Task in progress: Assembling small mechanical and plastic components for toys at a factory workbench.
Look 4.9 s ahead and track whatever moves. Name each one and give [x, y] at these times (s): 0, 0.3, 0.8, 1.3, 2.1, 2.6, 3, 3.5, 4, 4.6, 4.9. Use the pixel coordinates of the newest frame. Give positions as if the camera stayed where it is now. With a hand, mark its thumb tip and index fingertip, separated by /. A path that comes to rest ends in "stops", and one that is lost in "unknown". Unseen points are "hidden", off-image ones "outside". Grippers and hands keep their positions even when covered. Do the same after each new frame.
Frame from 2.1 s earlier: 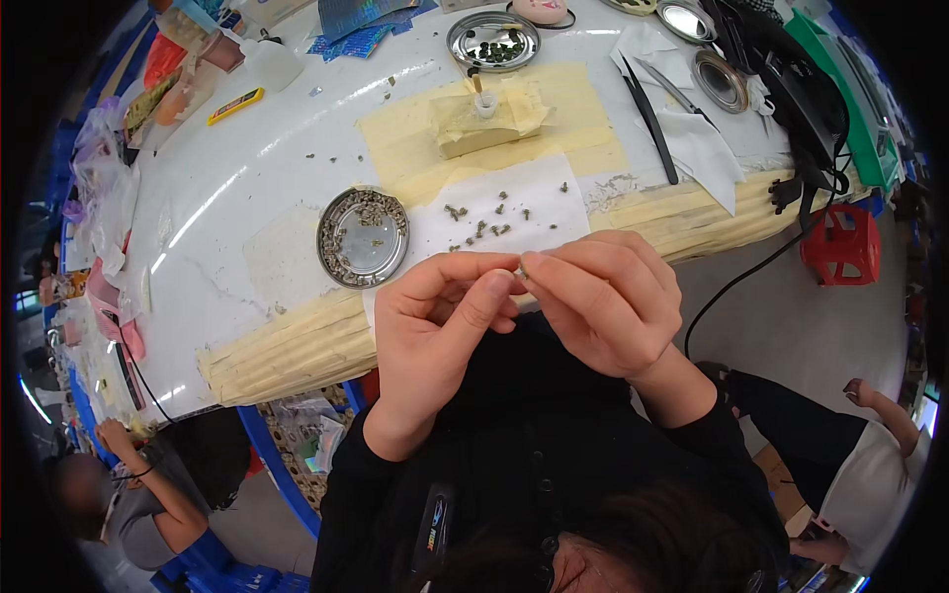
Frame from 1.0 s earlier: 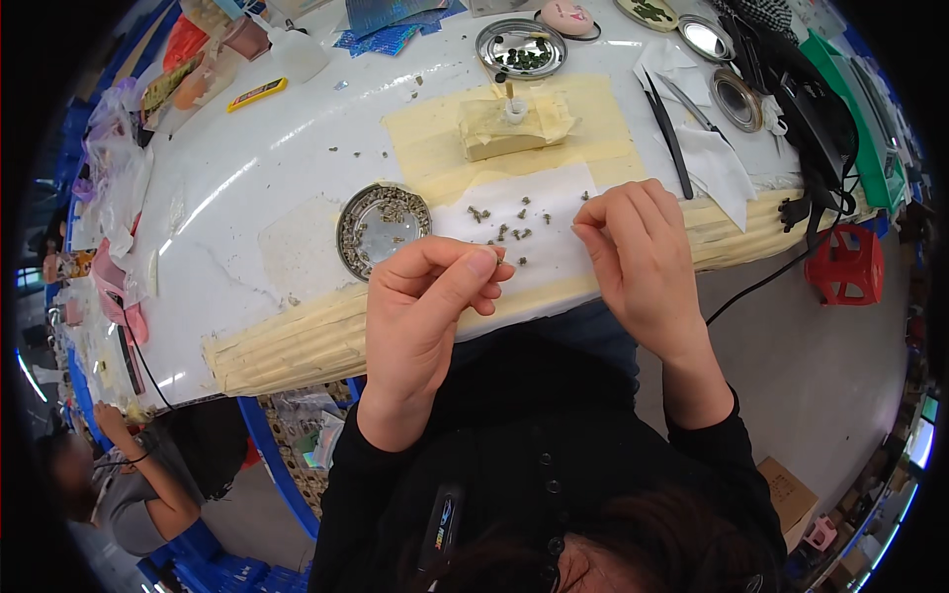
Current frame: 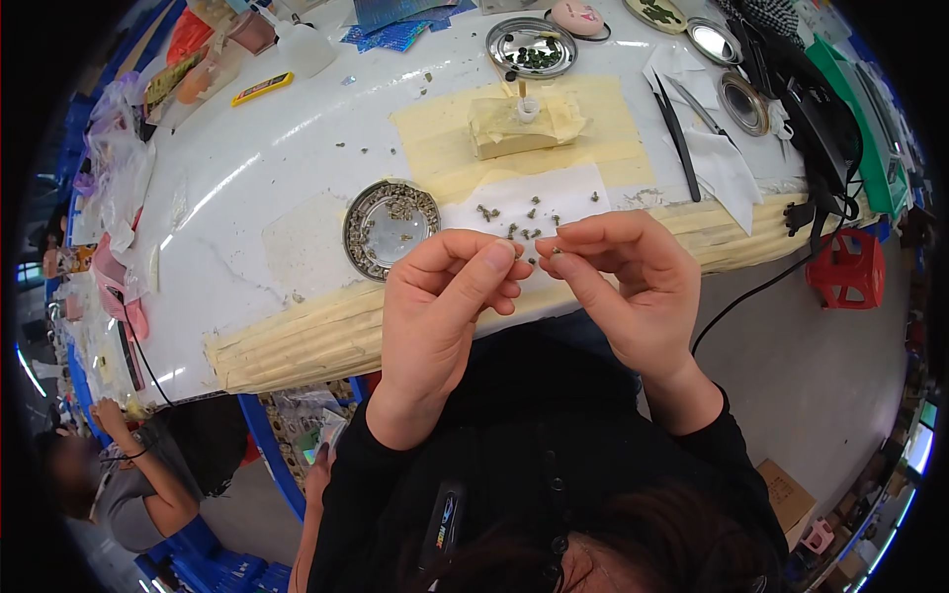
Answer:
tiny olive plastic part: [517, 246] [516, 255] [517, 255] [519, 257] [524, 257] [522, 261] [514, 255] [521, 256] [519, 235] [521, 225] [316, 217]
left hand: [490, 252]/[507, 248] [489, 256]/[512, 250] [498, 264]/[508, 250] [510, 278]/[511, 252] [514, 273]/[512, 250] [515, 274]/[509, 257] [508, 272]/[500, 252] [508, 269]/[502, 252] [505, 258]/[500, 245] [515, 246]/[507, 232] [309, 241]/[307, 223]
right hand: [563, 262]/[563, 228] [562, 259]/[559, 232] [560, 274]/[536, 249] [556, 271]/[537, 251] [548, 277]/[544, 259] [540, 284]/[541, 266] [540, 281]/[543, 264] [543, 274]/[546, 262] [534, 254]/[536, 248] [553, 239]/[558, 229] [576, 227]/[576, 225]

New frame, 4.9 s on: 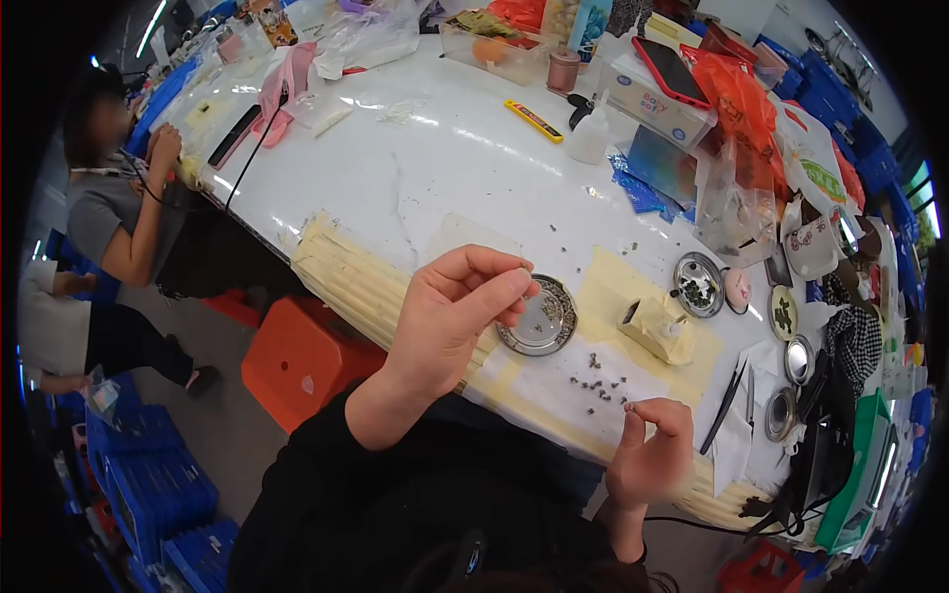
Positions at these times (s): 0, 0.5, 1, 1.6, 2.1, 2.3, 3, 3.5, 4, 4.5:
tiny olive plastic part: [531, 271] [606, 323] [629, 365] [621, 355] [611, 350] [611, 349] [610, 355] [611, 360] [609, 361] [589, 324]
left hand: [514, 280]/[520, 266] [585, 326]/[595, 313] [614, 368]/[622, 354] [608, 360]/[614, 348] [599, 356]/[603, 344] [598, 358]/[602, 344] [597, 363]/[602, 349] [599, 368]/[603, 353] unknown
right hand: [634, 411]/[637, 410] [636, 406]/[649, 407] [626, 382]/[642, 378] [620, 378]/[634, 375] [610, 376]/[626, 371] [611, 375]/[624, 369] [608, 377]/[624, 373] [609, 382]/[623, 378] [609, 384]/[623, 379] [685, 260]/[701, 222]

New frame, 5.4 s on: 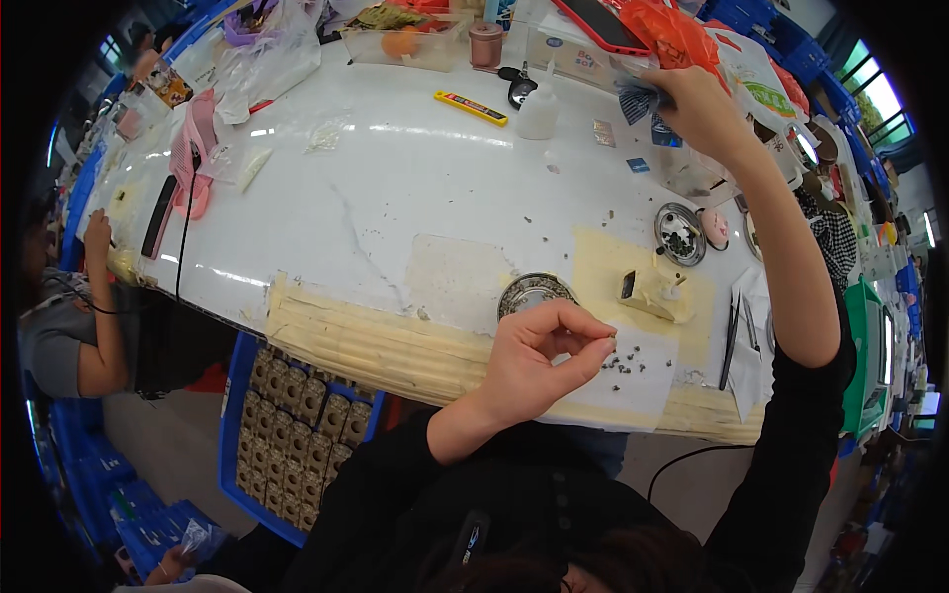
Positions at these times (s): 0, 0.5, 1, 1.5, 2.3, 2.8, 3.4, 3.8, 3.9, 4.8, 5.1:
stack of holographic blue sheets: [642, 104] [371, 209] [283, 208] stops
tiny olive plastic part: [614, 335] [606, 404] [593, 479] [594, 473] hidden hidden [623, 363] [608, 330] [613, 329] [634, 340] [632, 342]
left hand: [604, 351]/[605, 337] [591, 461]/[595, 450] [581, 480]/[586, 472] [580, 473]/[590, 466] [599, 475]/[602, 469] [593, 471]/[601, 462] [607, 377]/[611, 362] [599, 338]/[600, 328] [605, 338]/[606, 328] [625, 349]/[626, 336] [623, 351]/[624, 338]
right hand: [668, 104]/[645, 80] [407, 188]/[385, 182] [608, 147]/[600, 121] [640, 160]/[641, 159] [561, 179]/[561, 175] [373, 172]/[370, 160] [754, 426]/[745, 396] [707, 382]/[716, 373] [697, 384]/[707, 375] [637, 361]/[652, 352] unknown

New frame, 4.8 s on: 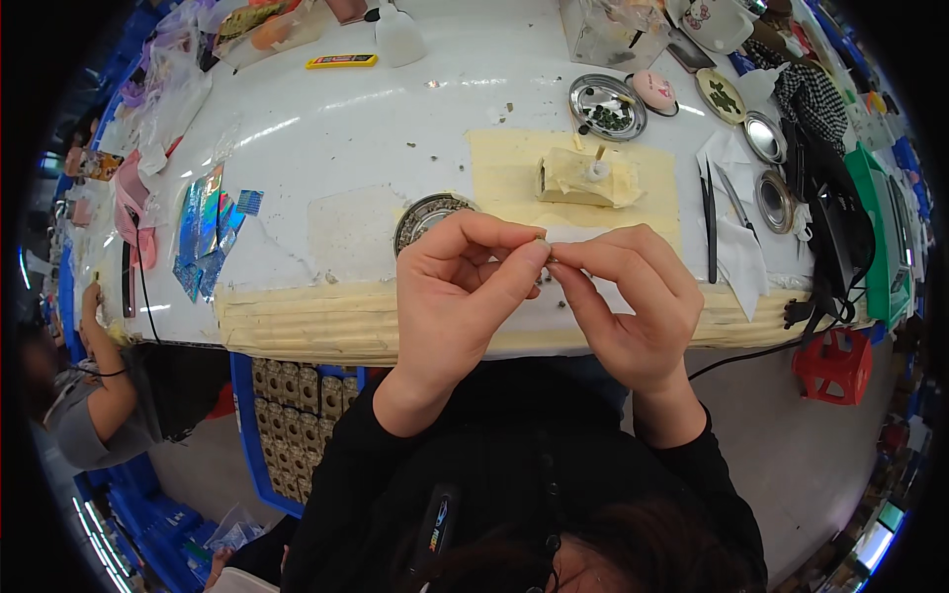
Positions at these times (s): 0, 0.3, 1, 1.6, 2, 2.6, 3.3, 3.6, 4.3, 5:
tiny olive plastic part: [544, 240] [542, 243] [538, 250] [537, 252] [541, 253] [538, 252] [533, 251] [531, 250] [517, 227] [507, 202]
left hand: [533, 255]/[531, 238] [531, 258]/[529, 241] [528, 267]/[526, 249] [526, 267]/[524, 249] [530, 268]/[529, 250] [528, 268]/[526, 250] [522, 268]/[519, 248] [523, 263]/[519, 249] [513, 242]/[508, 226] [497, 214]/[499, 203]

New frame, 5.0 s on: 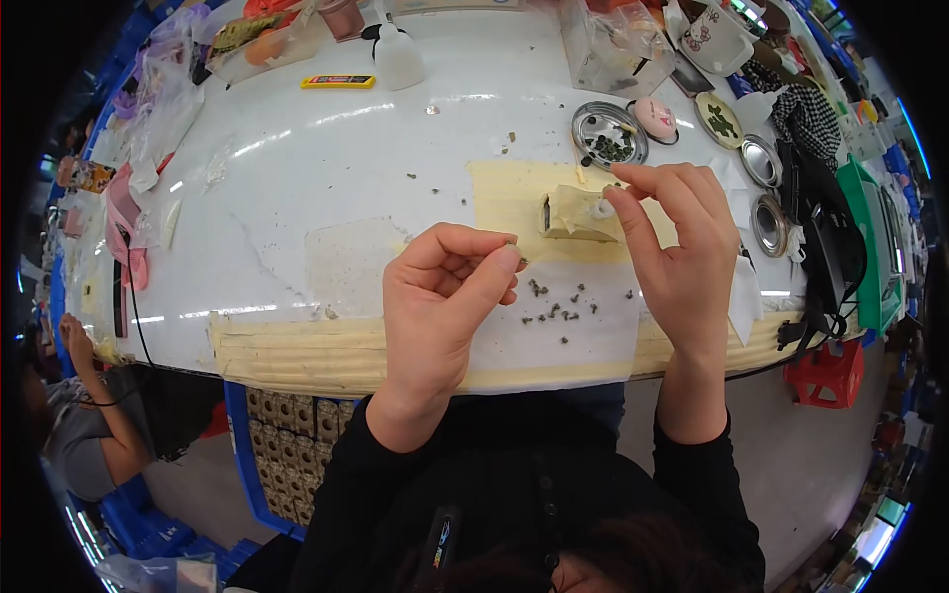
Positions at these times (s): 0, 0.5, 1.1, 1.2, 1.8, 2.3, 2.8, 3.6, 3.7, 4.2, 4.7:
black tweezers: [708, 262] [708, 262] [708, 262] [708, 262] [786, 273] [764, 283] [807, 316] [654, 339] [654, 336] [658, 313] [706, 325]
white tissue: [724, 188] [724, 188] [724, 188] [724, 188] [707, 209] [696, 206] stops
tiny olive plastic part: [513, 243] [518, 247] [511, 259] [516, 253] [524, 255] [522, 252] [522, 257] [528, 261] stops
left hand: [503, 255]/[505, 244] [512, 261]/[508, 246] [503, 270]/[502, 258] [507, 265]/[505, 252] [517, 267]/[514, 254] [515, 263]/[513, 252] [517, 266]/[514, 253] [524, 277]/[515, 257] stops
right hand: [621, 196]/[630, 180] [618, 196]/[627, 184] [761, 264]/[753, 239] [750, 259]/[734, 229] [759, 263]/[757, 237] [770, 246]/[766, 210] [806, 282]/[807, 248] [569, 340]/[576, 293] [568, 335]/[574, 292] [583, 315]/[577, 287] [655, 301]/[650, 267]

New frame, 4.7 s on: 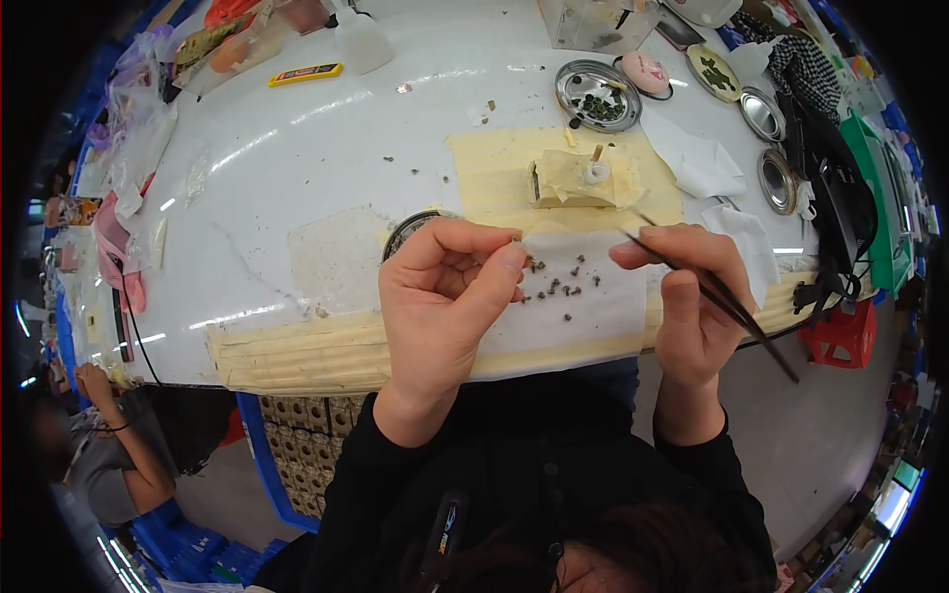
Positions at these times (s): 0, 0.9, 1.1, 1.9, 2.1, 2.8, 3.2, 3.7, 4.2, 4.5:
black tweezers: [719, 296] [714, 258] stops
tiny olive plastic part: [519, 240] [525, 241] [529, 245] [541, 249] [537, 244] [541, 243] [534, 238] [531, 240] [527, 237] [526, 234]
left hand: [514, 257]/[506, 238] [518, 258]/[512, 237] [522, 261]/[513, 242] [530, 268]/[529, 247] [528, 266]/[527, 240] [525, 261]/[528, 237] [519, 255]/[521, 237] [521, 255]/[517, 237] [518, 252]/[516, 238] [515, 248]/[512, 236]
right hand: [661, 271]/[652, 234] [587, 275]/[595, 256] [556, 271]/[563, 256] [561, 256]/[570, 249] [561, 260]/[566, 253] [558, 254]/[562, 247] [563, 253]/[570, 242] [559, 273]/[561, 249] [626, 192]/[633, 177] [616, 154]/[625, 145]

